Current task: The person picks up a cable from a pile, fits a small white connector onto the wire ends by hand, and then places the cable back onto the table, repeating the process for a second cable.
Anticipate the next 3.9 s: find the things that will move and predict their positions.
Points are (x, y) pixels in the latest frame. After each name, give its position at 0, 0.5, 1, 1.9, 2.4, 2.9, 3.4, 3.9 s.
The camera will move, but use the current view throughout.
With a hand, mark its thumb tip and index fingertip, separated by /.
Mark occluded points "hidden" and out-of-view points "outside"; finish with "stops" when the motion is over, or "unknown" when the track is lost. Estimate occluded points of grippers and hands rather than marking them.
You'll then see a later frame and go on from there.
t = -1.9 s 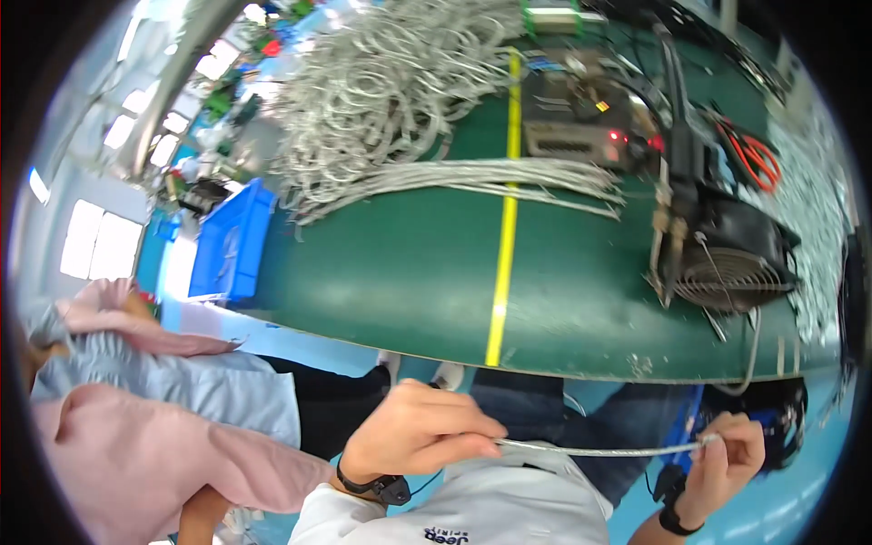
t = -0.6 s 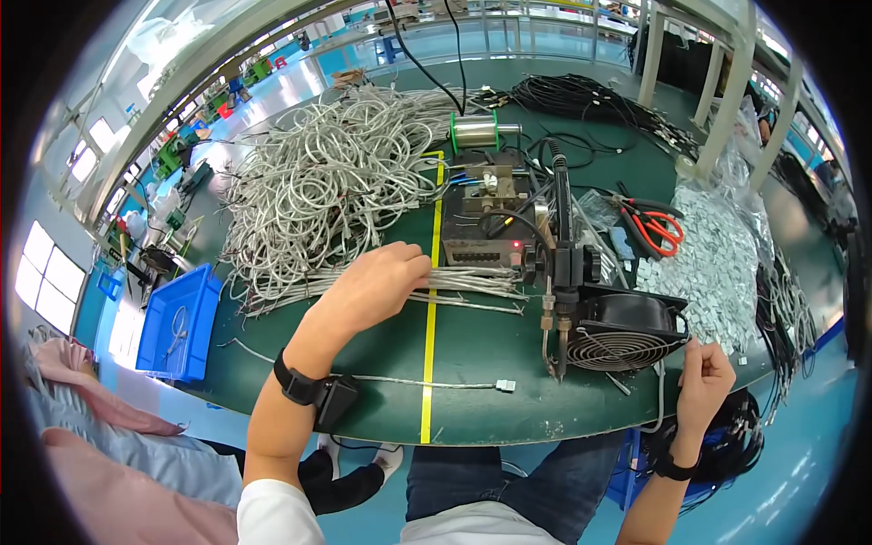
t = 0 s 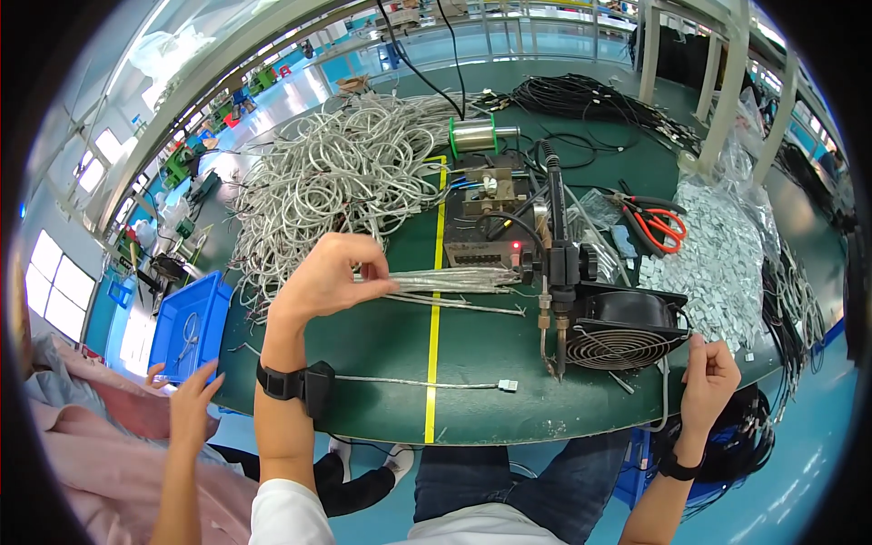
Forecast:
silver braided cable: hidden hidden (393, 273) (394, 328) (428, 384) stops
left hand: (385, 283)/(383, 277) (424, 293)/(422, 287) (412, 273)/(414, 267) (472, 384)/(480, 367) (525, 469)/(526, 458) (538, 465)/(545, 454) stops
right hand: (699, 337)/(695, 366) (702, 337)/(697, 368) (706, 337)/(700, 367) (695, 382)/(687, 408) (550, 489)/(564, 460) (575, 452)/(585, 456) (564, 454)/(565, 440) (564, 471)/(566, 458)

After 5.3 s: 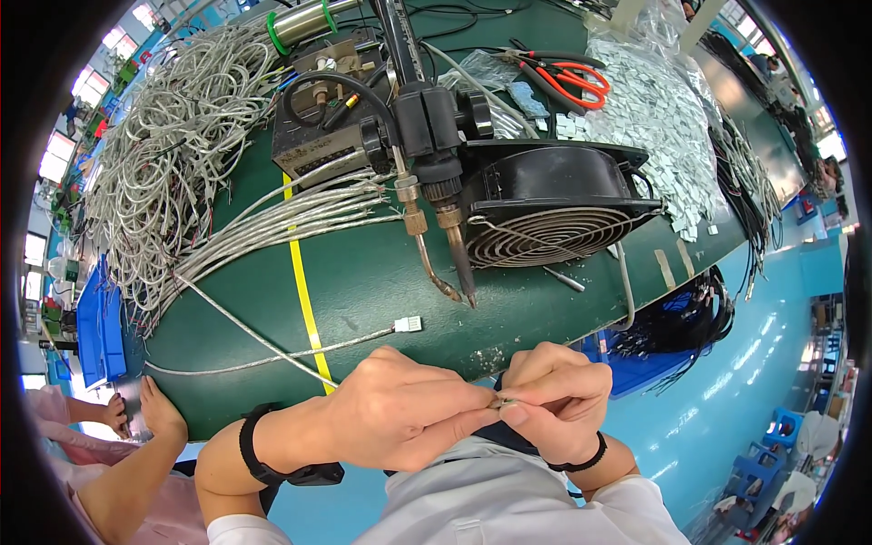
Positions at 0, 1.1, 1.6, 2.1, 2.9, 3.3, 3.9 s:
small white connector: hidden hidden hidden (635, 194) (676, 257) (520, 365) (502, 376)
left hand: (485, 413)/(485, 403) (478, 404)/(480, 394) (473, 421)/(480, 411) (473, 417)/(478, 406) (473, 375)/(477, 372) (468, 380)/(475, 373) (473, 392)/(480, 382)
right hand: (501, 411)/(505, 403) (517, 394)/(522, 368) (496, 413)/(502, 394) (644, 209)/(648, 203) (663, 267)/(659, 256) (513, 374)/(514, 352) (497, 383)/(505, 377)

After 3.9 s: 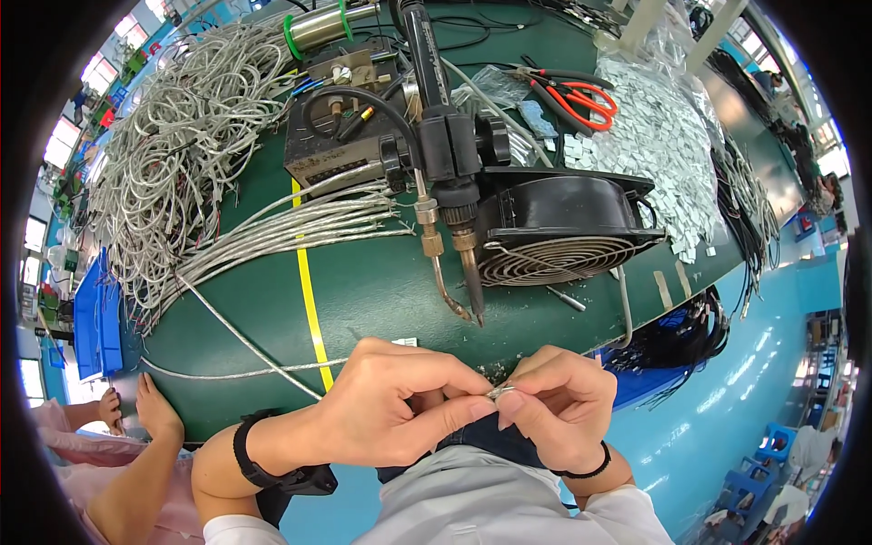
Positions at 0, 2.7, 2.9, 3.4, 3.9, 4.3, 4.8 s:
small white connector: (505, 391) (497, 318) (498, 324) (499, 318) (498, 324) (501, 332) (503, 335)
left hand: (477, 405)/(483, 396) (448, 354)/(455, 348) (449, 357)/(456, 354) unknown
right hand: (500, 398)/(508, 392) (507, 330)/(502, 298) (507, 335)/(502, 303) (507, 330)/(508, 298) (502, 343)/(505, 308) (502, 349)/(507, 314) (508, 352)/(506, 318)

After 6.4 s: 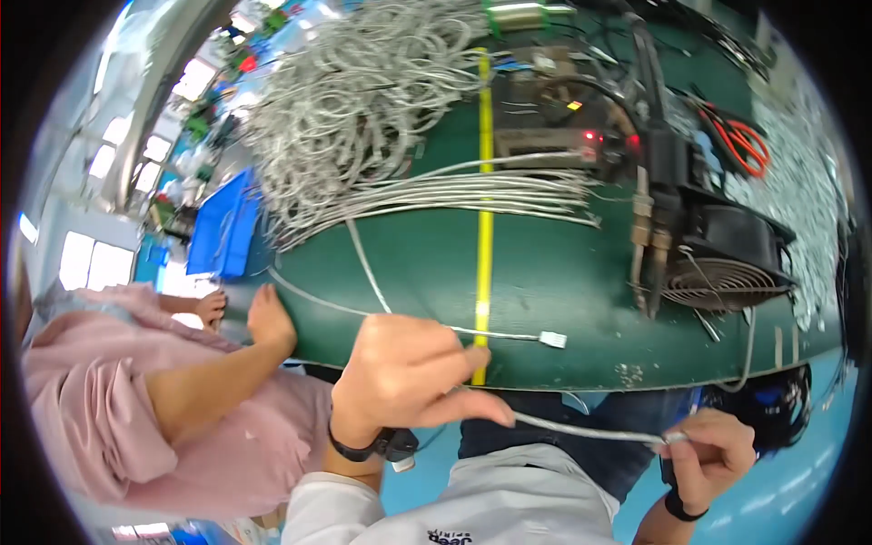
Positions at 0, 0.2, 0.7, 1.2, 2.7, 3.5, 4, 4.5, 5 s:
silver braided cable: (422, 371) (403, 418) (403, 314) stops
silver braided cable: hidden hidden hidden (426, 188) (460, 337) (451, 347) stops
small white connector: (674, 439) (671, 450) (568, 341) (568, 341) (568, 341) hidden hidden hidden hidden
left hand: (504, 400)/(476, 368) (424, 373)/(380, 372) (363, 257)/(356, 254) (474, 183)/(470, 171) (594, 445)/(605, 428) (601, 423)/(606, 419) (605, 411)/(595, 410) (601, 423)/(597, 420) (600, 424)/(599, 418)
right hand: (673, 435)/(685, 428) (668, 442)/(682, 435) (627, 393)/(636, 381) (766, 312)/(766, 307) (647, 431)/(656, 419) (633, 427)/(638, 415) (626, 405)/(639, 397) (623, 423)/(635, 410) (616, 419)/(628, 407)

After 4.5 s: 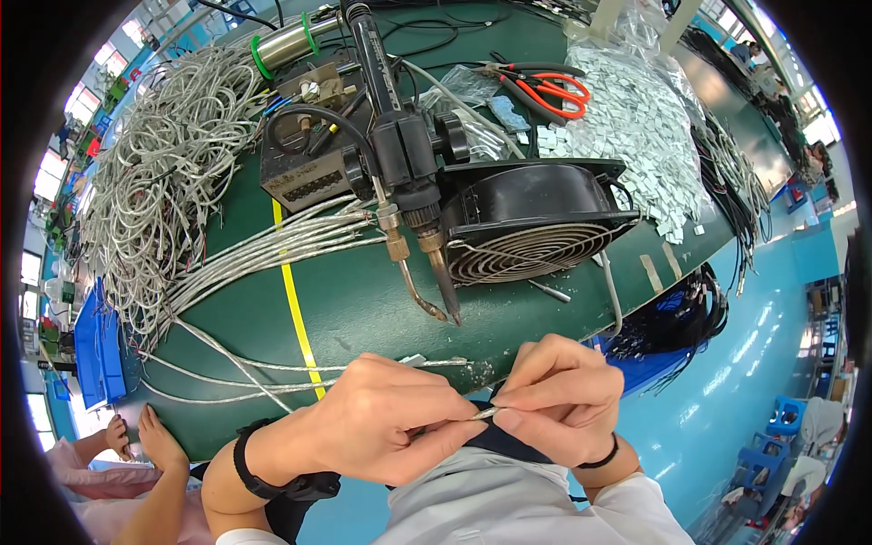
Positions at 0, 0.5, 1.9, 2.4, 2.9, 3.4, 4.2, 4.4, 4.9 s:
small white connector: hidden hidden (662, 223) (501, 343) (481, 336) (481, 333) (474, 318) stops
left hand: (476, 425)/(469, 424) (475, 427)/(470, 422) (472, 397)/(476, 381) (441, 372)/(441, 369) (435, 361)/(438, 358) (435, 361)/(438, 355) (429, 348)/(429, 345) stops
right hand: (499, 418)/(503, 403) (491, 416)/(496, 402) (660, 230)/(654, 227) (511, 354)/(503, 328) (493, 343)/(485, 313) (488, 347)/(483, 311) (487, 329)/(478, 297) stops

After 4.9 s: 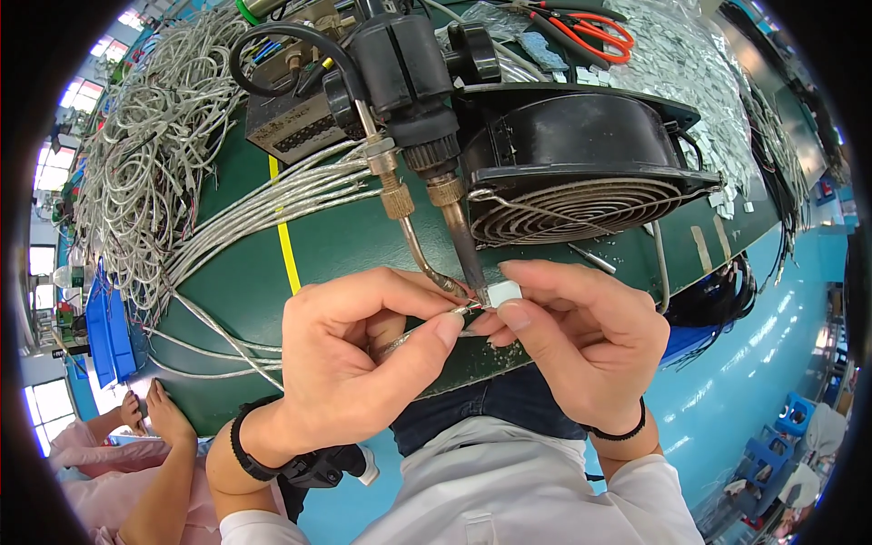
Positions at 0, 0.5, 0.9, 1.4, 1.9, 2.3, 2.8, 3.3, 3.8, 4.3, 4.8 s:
silver braided cable: (275, 386) (274, 385) (281, 393) (280, 388) (278, 384) (277, 387) (277, 399) (263, 449) (268, 325) (266, 348) (229, 383)
silver braided cable: (267, 347) (267, 347) (267, 347) (267, 347) (267, 347) (267, 347) (267, 347) (267, 347) (267, 347) (279, 378) (279, 376)
small white connector: (503, 293) (503, 298) (511, 315) (513, 313) (507, 297) (505, 306) (539, 341) (561, 354) (443, 309) (449, 310) (419, 358)
left hand: (445, 328)/(445, 323) (446, 330)/(447, 326) (460, 344)/(463, 334) (456, 338)/(455, 326) (451, 326)/(448, 318) (447, 334)/(443, 325) (457, 406)/(431, 378) (221, 431)/(181, 413) (242, 332)/(222, 328) (347, 349)/(329, 336) (403, 400)/(382, 373)
right hand: (517, 306)/(508, 264) (516, 313)/(507, 275) (520, 327)/(524, 292) (520, 328)/(524, 292) (510, 317)/(516, 276) (515, 316)/(520, 286) (556, 343)/(555, 323) (569, 359)/(572, 343) (529, 351)/(532, 335) (519, 341)/(525, 338) (508, 372)/(521, 372)

